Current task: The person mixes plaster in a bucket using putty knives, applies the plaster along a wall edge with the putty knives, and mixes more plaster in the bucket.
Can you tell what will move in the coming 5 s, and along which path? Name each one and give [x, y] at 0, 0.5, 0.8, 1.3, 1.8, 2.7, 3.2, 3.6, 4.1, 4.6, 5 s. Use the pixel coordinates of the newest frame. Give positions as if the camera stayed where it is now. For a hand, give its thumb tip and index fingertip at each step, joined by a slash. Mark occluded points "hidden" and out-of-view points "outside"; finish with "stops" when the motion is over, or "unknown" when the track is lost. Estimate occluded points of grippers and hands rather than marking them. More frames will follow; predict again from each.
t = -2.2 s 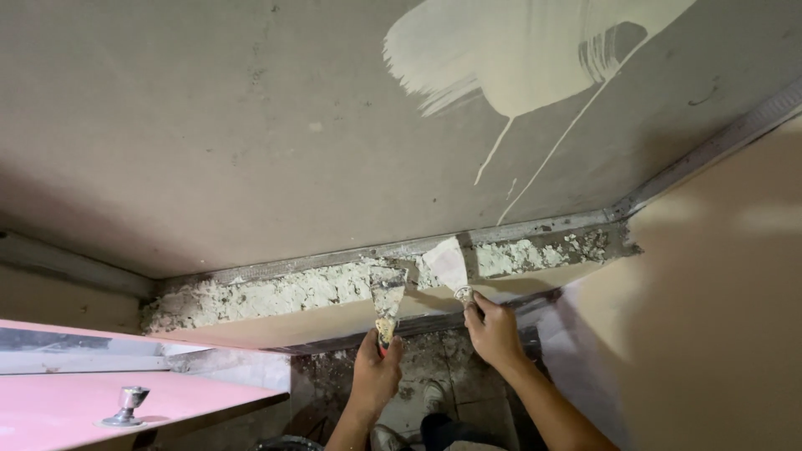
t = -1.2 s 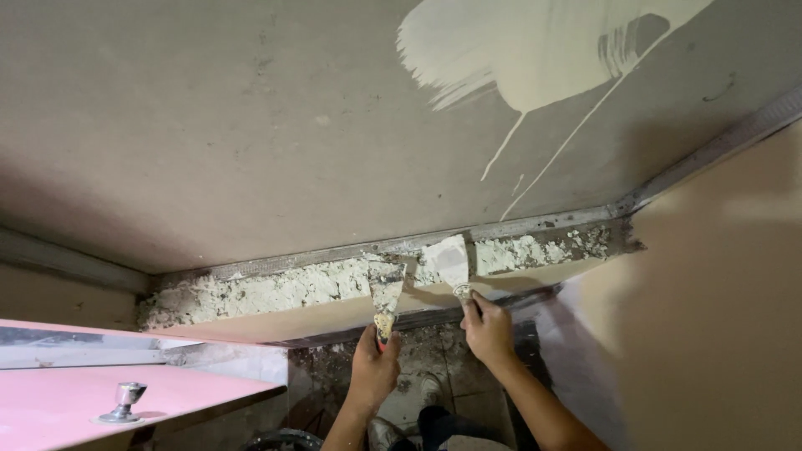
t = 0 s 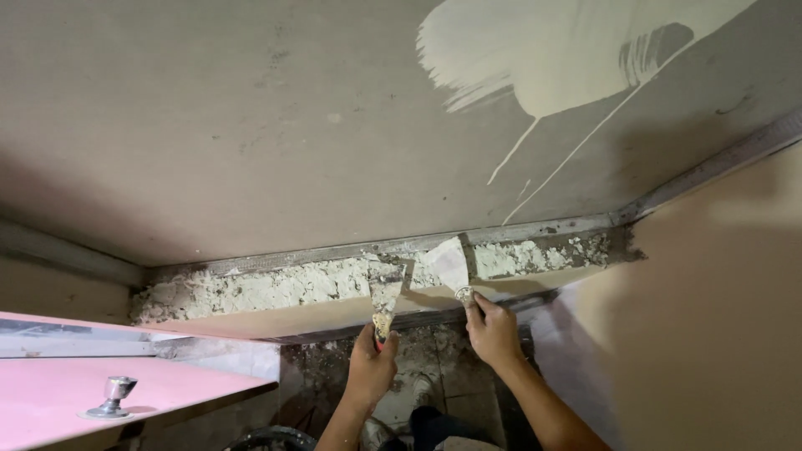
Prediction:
right hand: [466, 303]/[471, 290] [468, 303]/[467, 300] [467, 303]/[465, 298] [469, 302]/[462, 301] [467, 295]/[464, 287] [468, 302]/[472, 291] [463, 300]/[465, 291] [464, 300]/[465, 294] [473, 303]/[476, 293] [466, 301]/[467, 290] [459, 298]/[454, 301]

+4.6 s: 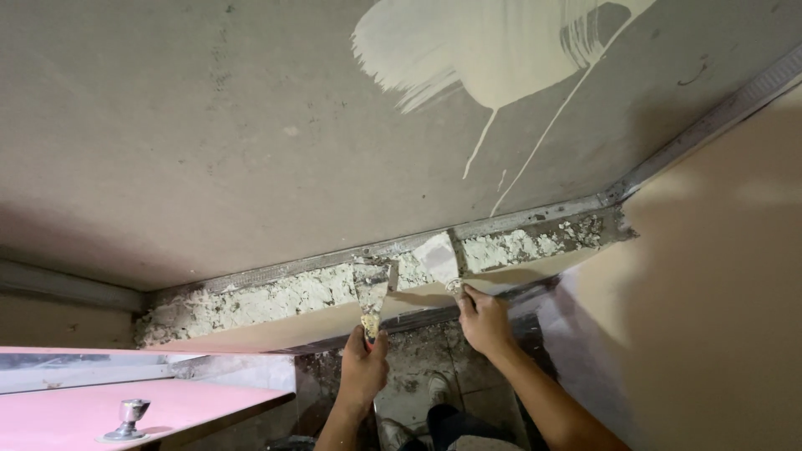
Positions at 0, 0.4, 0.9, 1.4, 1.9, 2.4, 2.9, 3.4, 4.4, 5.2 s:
narrow putty knife with red and yellow handle: [371, 304] [373, 306] [372, 305] [373, 304] [373, 303] [376, 306] [385, 308] [408, 306] [398, 302] [395, 299]
wide putty knife with black and yellow handle: [449, 274] [440, 278] [442, 284] [451, 288] [451, 283] [463, 286] [485, 287] [444, 282] [500, 288] [476, 303]
left hand: [385, 332]/[381, 340] [387, 333]/[381, 340] [386, 331]/[382, 340] [386, 332]/[381, 338] [387, 332]/[383, 338] [388, 334]/[382, 342] [398, 337]/[394, 344] [424, 340]/[421, 334] [412, 339]/[409, 345] [409, 338]/[411, 326]
right hand: [460, 296]/[461, 286] [453, 294]/[449, 298] [455, 301]/[451, 299] [466, 307]/[461, 303] [465, 302]/[462, 300] [479, 307]/[477, 300] [500, 312]/[497, 297] [469, 313]/[462, 289] [515, 320]/[522, 295] [508, 323]/[495, 309]

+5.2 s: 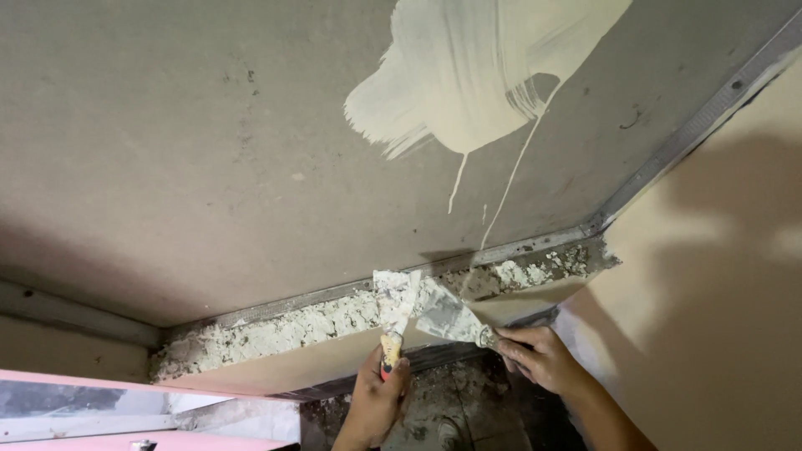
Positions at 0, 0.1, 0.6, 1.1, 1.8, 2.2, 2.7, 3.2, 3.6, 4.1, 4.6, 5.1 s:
narrow putty knife with red and yellow handle: [393, 323] [393, 321] [404, 323] [406, 334] [385, 336] [389, 340] [397, 340] [404, 341] [411, 341] [413, 338] stops
wide putty knife with black and yellow handle: [471, 328] [481, 325] [447, 346] [449, 334] [479, 310] [476, 298] [470, 295] [470, 302] stops
left hand: [406, 360]/[409, 349] [406, 357]/[405, 346] [426, 357]/[413, 358] [423, 370]/[413, 362] [397, 370]/[388, 368] [400, 374]/[390, 371] [406, 374]/[396, 366] [413, 378]/[404, 375] [422, 378]/[410, 377] [424, 373]/[413, 373] [426, 374]/[414, 379] [429, 371]/[418, 373]
right hand: [502, 346]/[490, 334] [517, 339]/[500, 340] [474, 371]/[464, 362] [473, 353]/[464, 367] [503, 322]/[496, 313] [493, 316]/[493, 297] [486, 316]/[490, 301] [489, 323]/[486, 302] [492, 320]/[491, 301] [495, 323]/[493, 303] [497, 325]/[498, 307] [498, 327]/[500, 309]

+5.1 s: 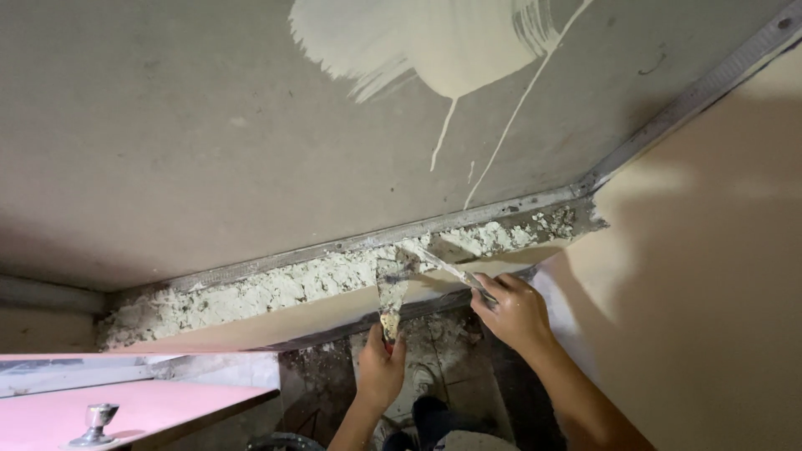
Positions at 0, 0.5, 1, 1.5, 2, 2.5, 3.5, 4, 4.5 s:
narrow putty knife with red and yellow handle: [391, 302] [378, 308] [379, 308] [376, 308] [373, 307] [372, 307] [371, 312] [377, 308] [378, 307]
left hand: [403, 338]/[392, 339] [392, 339]/[384, 341] [393, 341]/[387, 342] [390, 341]/[381, 346] [387, 341]/[380, 345] [385, 339]/[376, 343] [385, 344]/[377, 349] [390, 342]/[381, 349] [390, 339]/[383, 343]
right hand: [477, 295]/[480, 276] [483, 292]/[485, 275] [477, 293]/[480, 276] [470, 292]/[473, 275] [465, 291]/[467, 279] [465, 289]/[469, 276] [467, 295]/[471, 280] [460, 297]/[463, 282] [459, 292]/[463, 276]

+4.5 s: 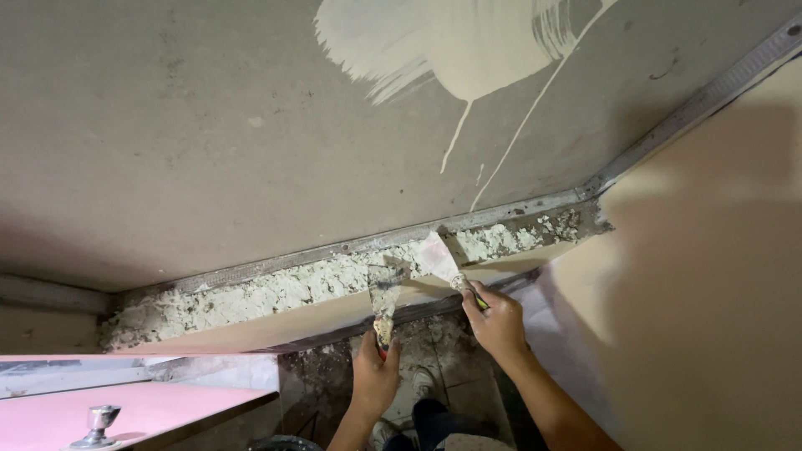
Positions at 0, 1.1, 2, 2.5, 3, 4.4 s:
narrow putty knife with red and yellow handle: [383, 308] [399, 298] [403, 289] [406, 284] [403, 292] [381, 303]
wide putty knife with black and yellow handle: [451, 273] [442, 307] [470, 298] [478, 301] [464, 291] [434, 283]
left hand: [396, 341]/[389, 345] [413, 329]/[402, 333] [398, 320]/[403, 321] [399, 327]/[387, 297] [383, 331]/[380, 304] [365, 336]/[362, 327]
right hand: [466, 293]/[469, 278] [464, 340]/[460, 319] [494, 328]/[481, 324] [508, 323]/[498, 321] [491, 304]/[484, 319] [449, 320]/[452, 298]

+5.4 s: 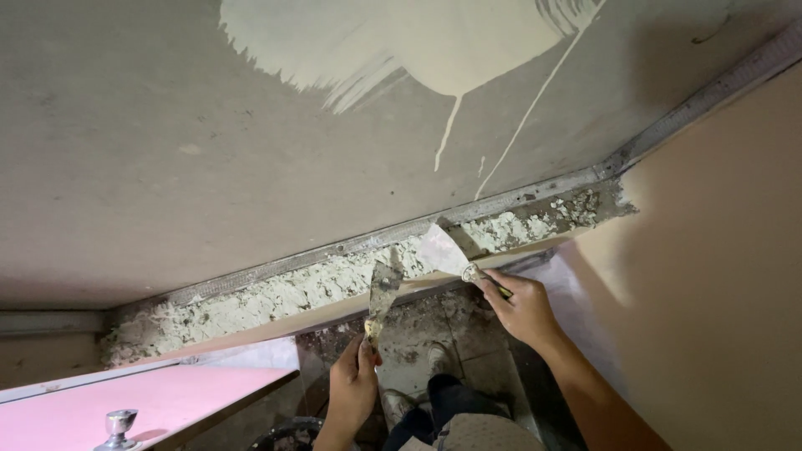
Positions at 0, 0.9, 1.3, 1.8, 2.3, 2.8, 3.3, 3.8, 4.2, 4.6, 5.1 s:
narrow putty knife with red and yellow handle: [378, 308] [378, 310] [380, 306] [388, 292] [394, 289] [389, 292] [380, 299] [376, 301] stops
left hand: [366, 342]/[373, 344] [365, 343]/[374, 338] [366, 340]/[375, 332] [377, 327]/[387, 336] [384, 324]/[392, 333] [380, 328]/[382, 318] [371, 337]/[370, 327] [369, 341]/[370, 329] [368, 343]/[370, 333] stops

